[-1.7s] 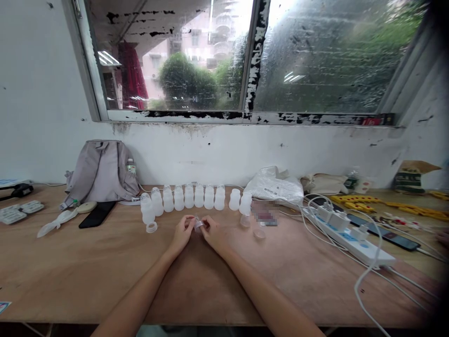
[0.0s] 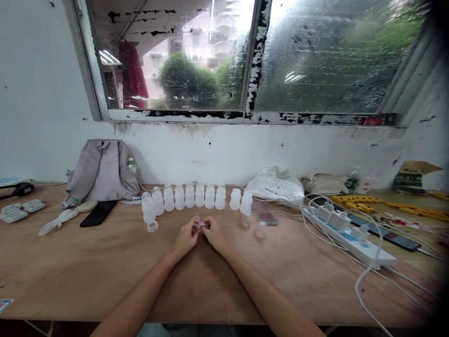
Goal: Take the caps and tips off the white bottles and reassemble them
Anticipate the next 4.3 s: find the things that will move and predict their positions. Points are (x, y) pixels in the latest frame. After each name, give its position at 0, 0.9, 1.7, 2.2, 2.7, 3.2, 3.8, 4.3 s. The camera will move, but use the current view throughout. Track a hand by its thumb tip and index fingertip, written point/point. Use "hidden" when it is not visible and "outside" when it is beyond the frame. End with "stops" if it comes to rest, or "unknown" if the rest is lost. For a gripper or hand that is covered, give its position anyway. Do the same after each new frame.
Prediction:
white plastic bottle: (235, 200) (235, 200) (235, 200) (235, 200) (235, 200) (235, 200) (232, 199) (222, 224)
left hand: (200, 230)/(202, 226) (200, 230)/(202, 226) (197, 223)/(196, 221) (195, 224)/(196, 217) (198, 232)/(198, 226) (197, 229)/(197, 226) (196, 227)/(195, 222) (198, 225)/(198, 220)
right hand: (203, 227)/(202, 226) (203, 226)/(202, 224) (202, 228)/(196, 218) (204, 233)/(194, 218) (211, 224)/(206, 214) (222, 210)/(225, 199) (233, 197)/(233, 196) (221, 214)/(221, 209)

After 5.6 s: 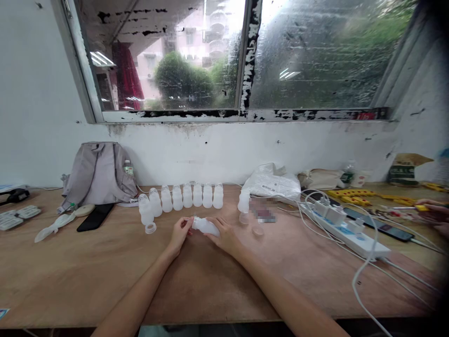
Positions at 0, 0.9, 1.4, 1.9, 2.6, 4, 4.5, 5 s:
white plastic bottle: (208, 227) (207, 226) (207, 228) (209, 226) (208, 228) (215, 235) (199, 232) (192, 232)
clear plastic cap: (243, 219) (243, 219) (243, 219) (243, 219) (243, 219) (243, 219) (243, 219) (230, 215)
left hand: (192, 218)/(194, 221) (192, 218)/(192, 227) (192, 219)/(192, 227) (190, 217)/(190, 216) (194, 221)/(192, 215) (203, 229)/(205, 222) (193, 220)/(194, 214) (194, 221)/(190, 214)
right hand: (206, 234)/(206, 220) (207, 233)/(204, 220) (207, 234)/(204, 220) (208, 233)/(206, 219) (207, 235)/(205, 220) (212, 222)/(209, 226) unknown

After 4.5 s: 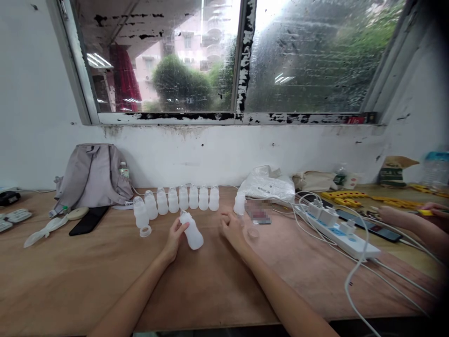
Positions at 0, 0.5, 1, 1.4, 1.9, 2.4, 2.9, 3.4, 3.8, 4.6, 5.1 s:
white plastic bottle: (194, 235) (186, 235) (192, 231) (193, 234) (192, 235) (192, 236) (192, 236) (189, 230) (225, 202) stops
white screw collar with clear tip: (185, 219) (189, 218) (198, 222) (201, 225) (203, 227) (203, 227) (202, 228) (194, 217) (226, 192) stops
clear plastic cap: (240, 222) (225, 217) (209, 216) (206, 222) (207, 224) (208, 224) (206, 223) (197, 211) (226, 188) stops
left hand: (188, 223)/(190, 217) (189, 223)/(185, 217) (194, 227)/(194, 222) (193, 227)/(195, 224) (191, 225)/(194, 226) (191, 225)/(194, 229) (190, 222)/(192, 229) (184, 219)/(186, 222) (182, 222)/(184, 219) (178, 228)/(178, 220) (173, 228)/(172, 221)

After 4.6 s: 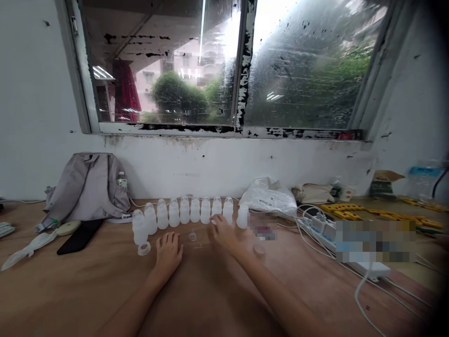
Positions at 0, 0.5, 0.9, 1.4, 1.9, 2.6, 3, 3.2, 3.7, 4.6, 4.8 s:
white screw collar ring: (144, 249) (148, 247) (179, 246) (182, 245) (198, 239) (200, 243) (200, 238) (200, 238) (203, 237) stops
clear silicone tip: (193, 237) (193, 237) (204, 238) (200, 242) (199, 239) (199, 243) (199, 238) (198, 238) (201, 237) stops
left hand: (179, 244)/(180, 236) (174, 244)/(173, 237) (182, 243)/(183, 238) (186, 246)/(183, 238) (203, 240)/(199, 231) (205, 247)/(200, 236) (196, 232)/(197, 236) (195, 231)/(195, 233) (198, 240)/(201, 238) (201, 242)/(203, 239) (202, 234)/(197, 232)
right hand: (214, 224)/(210, 218) (195, 243)/(191, 236) (206, 241)/(203, 238) (205, 243)/(201, 235) (217, 236)/(214, 229) (216, 237)/(213, 230) (203, 240)/(200, 233) (202, 237)/(201, 236) (205, 238)/(204, 237) (208, 238)/(205, 234) (209, 236)/(205, 232)

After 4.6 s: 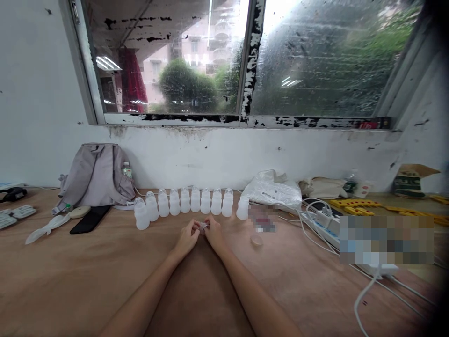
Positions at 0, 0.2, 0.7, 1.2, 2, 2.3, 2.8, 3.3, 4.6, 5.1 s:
white plastic bottle: (243, 208) (243, 208) (243, 208) (243, 207) (220, 209) (203, 225) stops
white screw collar ring: (202, 226) (202, 224) (198, 222) (191, 220) stops
clear silicone tip: (199, 226) (199, 223) (193, 222) (186, 221) (191, 221) hidden hidden hidden (189, 220) (189, 221)
left hand: (198, 230)/(201, 227) (200, 223)/(196, 220) (196, 220)/(195, 221) (189, 219)/(187, 219) (191, 216)/(193, 222) (186, 214)/(188, 223) (189, 215)/(189, 222) (188, 216)/(189, 221) (189, 219)/(185, 214) (191, 218)/(189, 215)
right hand: (207, 227)/(203, 223) (207, 225)/(204, 221) (208, 220)/(209, 214) (236, 213)/(251, 207) (223, 214)/(231, 208) (207, 233)/(204, 220) (214, 230)/(206, 217) (209, 230)/(206, 217) stops

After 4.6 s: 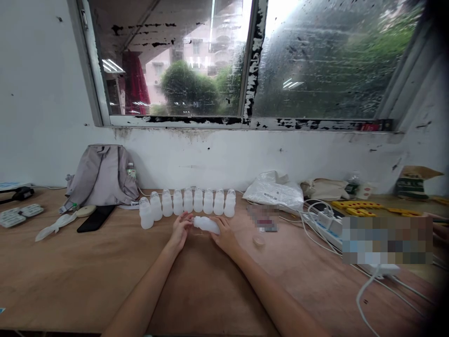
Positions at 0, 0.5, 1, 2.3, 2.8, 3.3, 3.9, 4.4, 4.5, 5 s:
white screw collar ring: (197, 222) (197, 222) (198, 224) (195, 217) (200, 218) (203, 220) (204, 220) (205, 220) (205, 219) (214, 221)
clear silicone tip: (192, 220) (193, 221) (193, 221) (191, 214) (198, 212) (203, 214) (204, 214) (205, 214) (206, 213) (219, 218)
clear plastic cap: (259, 241) (259, 241) (259, 241) (259, 241) (259, 241) (259, 241) (259, 241) (256, 231) (247, 223) (227, 217)
left hand: (192, 219)/(188, 214) (194, 218)/(192, 215) (197, 221)/(200, 220) (203, 223)/(200, 217) (207, 228)/(201, 215) (209, 233)/(202, 216) (210, 234)/(204, 217) (211, 236)/(207, 223) (210, 235)/(206, 223) (207, 230)/(204, 221)
right hand: (213, 231)/(209, 218) (212, 232)/(209, 218) (209, 227)/(210, 229) (207, 225)/(204, 225) (208, 226)/(204, 227) (209, 226)/(206, 228) (211, 227)/(208, 228) (252, 228)/(253, 224) (244, 222)/(245, 219) (233, 220)/(234, 213)

